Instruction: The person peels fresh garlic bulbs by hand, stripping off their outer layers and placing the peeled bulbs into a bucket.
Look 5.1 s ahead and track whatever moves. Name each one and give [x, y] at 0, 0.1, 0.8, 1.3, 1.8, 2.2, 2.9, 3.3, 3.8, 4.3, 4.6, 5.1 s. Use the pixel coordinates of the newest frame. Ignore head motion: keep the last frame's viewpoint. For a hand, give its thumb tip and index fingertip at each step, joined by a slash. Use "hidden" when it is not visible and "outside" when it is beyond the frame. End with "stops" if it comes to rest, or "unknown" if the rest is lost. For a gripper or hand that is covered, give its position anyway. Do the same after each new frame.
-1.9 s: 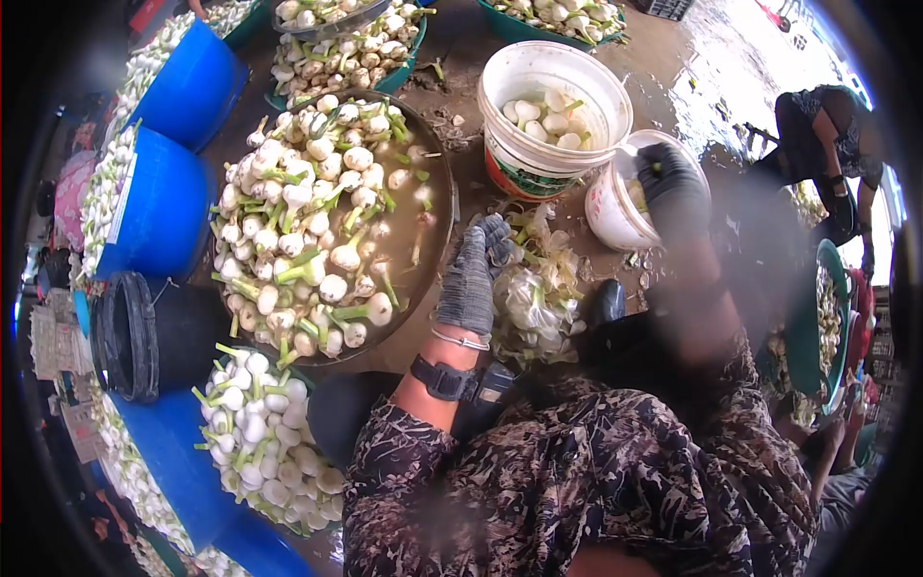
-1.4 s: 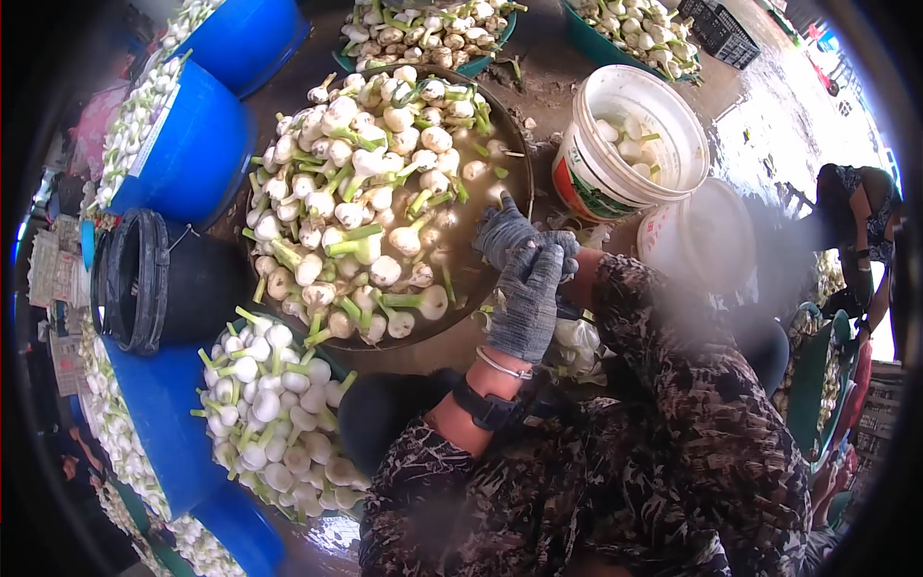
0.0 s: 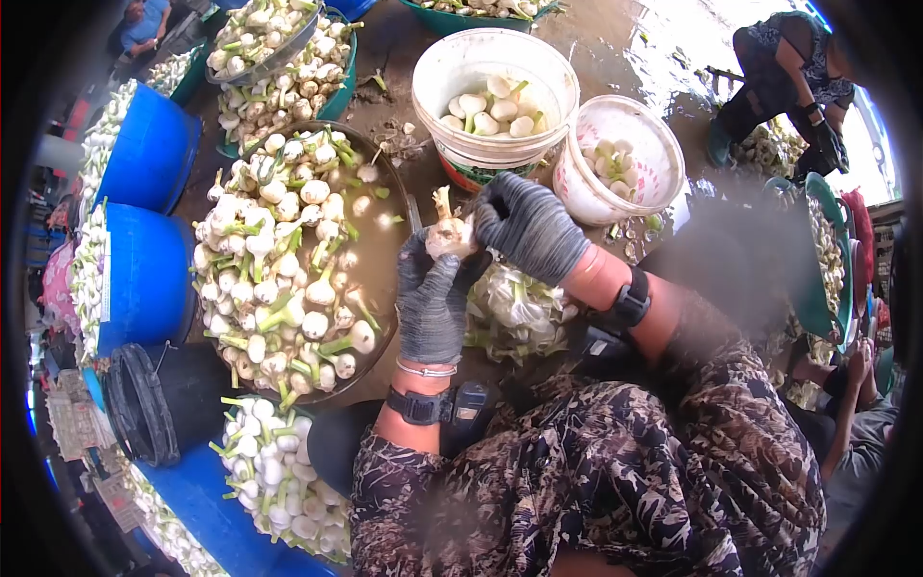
small knife: [414, 213] [415, 213] [419, 211] [422, 209] [430, 213] [405, 218] hidden hidden hidden [426, 210] [426, 205] [435, 216]
purple-tinged garlic bulb: [450, 235] [442, 241] [448, 250] [436, 248] [466, 266] [460, 263] [482, 271] [497, 273] [478, 271] [440, 246] [431, 237] [461, 255]
left hand: [451, 257]/[433, 228] [440, 261]/[429, 230] [458, 252]/[440, 239] [415, 254]/[441, 223] [488, 267]/[499, 244] [463, 270]/[484, 248] [496, 286]/[492, 246] [510, 300]/[503, 257] [484, 295]/[469, 250] [448, 261]/[437, 225] [446, 256]/[434, 231] [476, 273]/[469, 251]
right hand: [482, 210]/[488, 210] [513, 172]/[518, 173] [483, 240]/[491, 233] [540, 181]/[539, 171] [496, 261]/[501, 248] [492, 268]/[496, 258] [507, 292]/[503, 270] [505, 294]/[513, 279] [494, 269]/[500, 268] [503, 239]/[498, 241] [526, 243]/[522, 233] [499, 261]/[506, 243]

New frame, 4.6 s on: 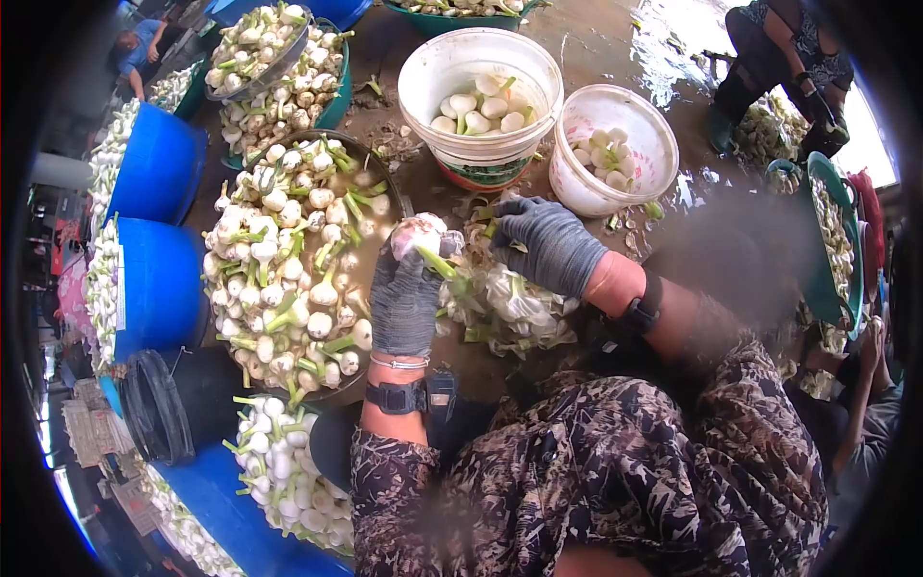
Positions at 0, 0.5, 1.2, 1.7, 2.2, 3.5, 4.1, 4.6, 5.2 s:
purple-tinged garlic bulb: [418, 237] [445, 252] [464, 261] [448, 250] [453, 254] [411, 242] [478, 239] [505, 202] [492, 202]
left hand: [427, 253]/[417, 230] [454, 269]/[448, 247] [471, 278]/[467, 264] [458, 254]/[451, 236] [468, 262]/[457, 242] [429, 259]/[413, 228] [453, 259]/[457, 246] [369, 273]/[379, 253] [428, 239]/[431, 228]
right hand: [506, 237]/[501, 228] [471, 256]/[477, 238] [480, 244]/[489, 232] [480, 251]/[487, 236] [482, 249]/[491, 239] [505, 298]/[497, 227] [471, 244]/[466, 255] [491, 240]/[499, 235] [513, 199]/[512, 192]

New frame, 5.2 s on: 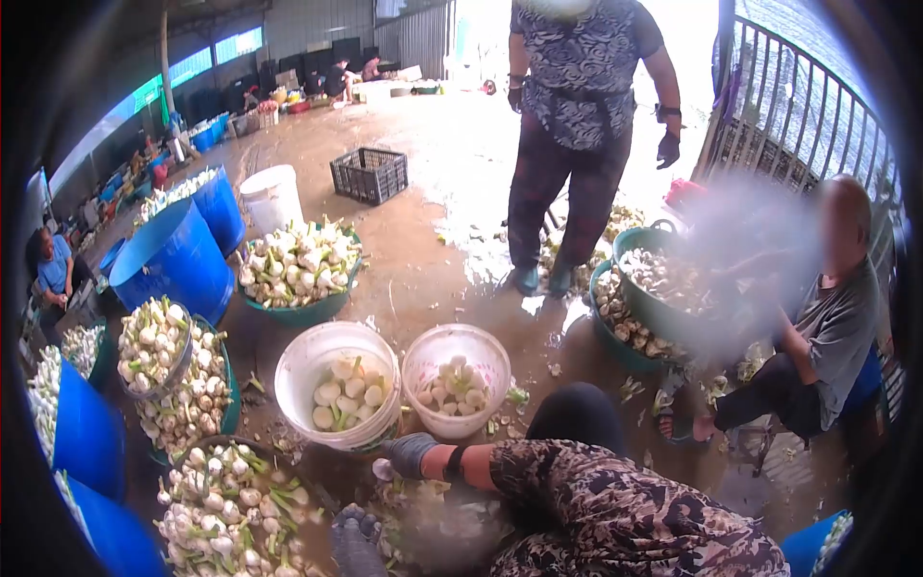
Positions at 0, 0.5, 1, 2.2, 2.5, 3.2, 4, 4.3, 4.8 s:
white garlic bulb with green stem: hidden hidden hidden [351, 497] [351, 494] [342, 502] [361, 511] [370, 506] [362, 530]
left hand: [347, 515]/[346, 507] [352, 537]/[351, 526] [325, 558]/[325, 547] [359, 501]/[332, 494] [362, 501]/[331, 496] [339, 514]/[330, 494] [374, 524]/[365, 511] [394, 518]/[372, 497] [375, 531]/[345, 514]
right hand: [395, 462]/[393, 456] [356, 476]/[361, 463] [293, 506]/[283, 484] [367, 479]/[369, 472] [362, 475]/[368, 472] [356, 470]/[360, 477] [390, 509]/[385, 495] [379, 511]/[372, 498] [354, 507]/[360, 501]

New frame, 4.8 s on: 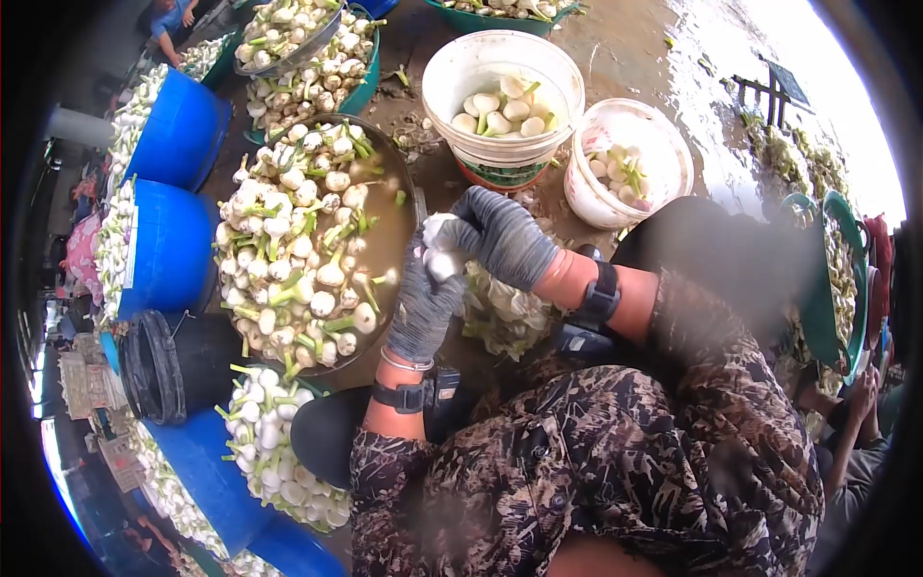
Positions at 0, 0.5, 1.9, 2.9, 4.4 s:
white garlic bulb with green stem: [443, 257] [462, 257] hidden hidden hidden
left hand: [456, 266]/[434, 229] [485, 266]/[460, 217] [358, 269]/[373, 276] [432, 242]/[412, 228] [447, 256]/[424, 232]
right hand: [451, 225]/[462, 222] [473, 202]/[481, 209] [367, 231]/[368, 213] [448, 226]/[452, 221] [457, 231]/[467, 224]

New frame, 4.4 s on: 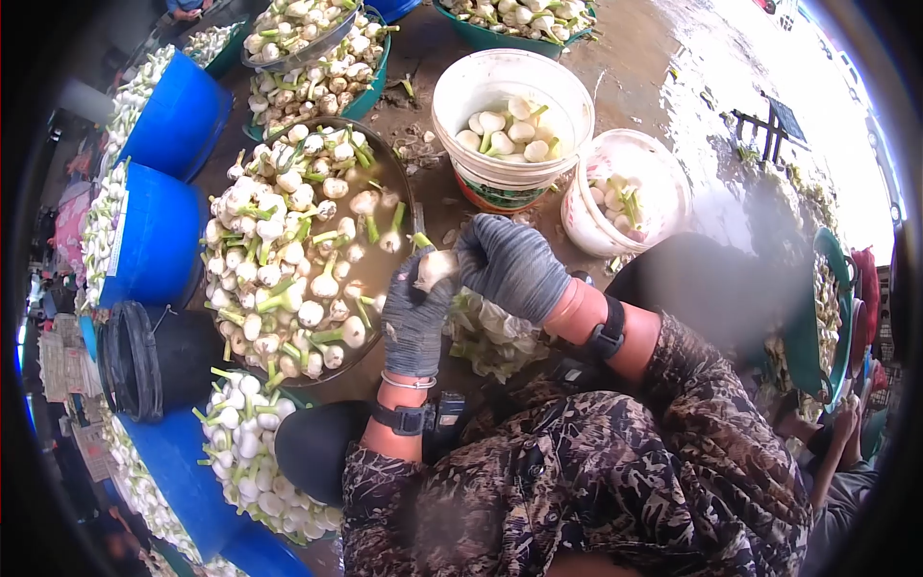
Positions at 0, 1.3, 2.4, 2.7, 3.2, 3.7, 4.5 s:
white garlic bulb with green stem: [437, 267] [436, 274] [455, 285] [468, 291] [463, 288] hidden hidden
white garlic bulb with green stem: [391, 241] [391, 241] [391, 241] [391, 241] [391, 241] [378, 240] [426, 256]
left hand: [452, 279]/[428, 252] [447, 282]/[449, 252] [471, 305]/[442, 237] [483, 301]/[469, 258] [435, 255]/[473, 262] [371, 281]/[383, 270] [429, 264]/[422, 243]
right hand: [466, 255]/[476, 249] [476, 283]/[463, 264] [472, 282]/[478, 277] [496, 233]/[502, 235] [485, 303]/[500, 306] [388, 243]/[382, 219] [460, 258]/[460, 232]

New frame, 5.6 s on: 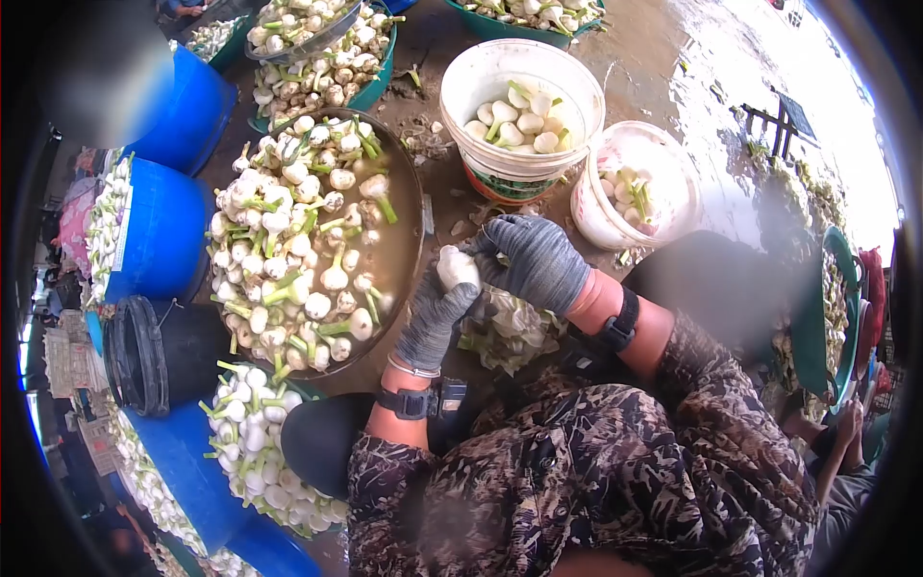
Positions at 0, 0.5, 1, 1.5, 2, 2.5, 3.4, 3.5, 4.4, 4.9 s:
small knife: [428, 216] [431, 216] [409, 233] [389, 248] [371, 262] [412, 218] [427, 211] [428, 212] hidden hidden
white garlic bulb with green stem: [457, 268] [473, 282] [432, 260] hidden hidden hidden hidden hidden hidden hidden
large garlic bulb with green stem: [374, 188] [374, 188] [374, 188] [374, 188] [364, 192] [441, 241] [434, 250] [438, 251] [442, 269] [459, 289]
left hand: [472, 284]/[468, 252] [490, 297]/[478, 242] [411, 251]/[426, 240] [424, 280]/[420, 257] [357, 280]/[363, 263] [438, 248]/[438, 225] [443, 257]/[427, 238] [447, 254]/[428, 237] [462, 275]/[460, 263] [481, 310]/[478, 273]
right hand: [484, 259]/[489, 250] [486, 244]/[491, 237] [469, 287]/[473, 268] [410, 168]/[424, 151] [380, 217]/[384, 224] [485, 219]/[482, 209] [465, 245]/[471, 234] [464, 240]/[473, 233] [472, 268]/[480, 255] [475, 272]/[482, 272]

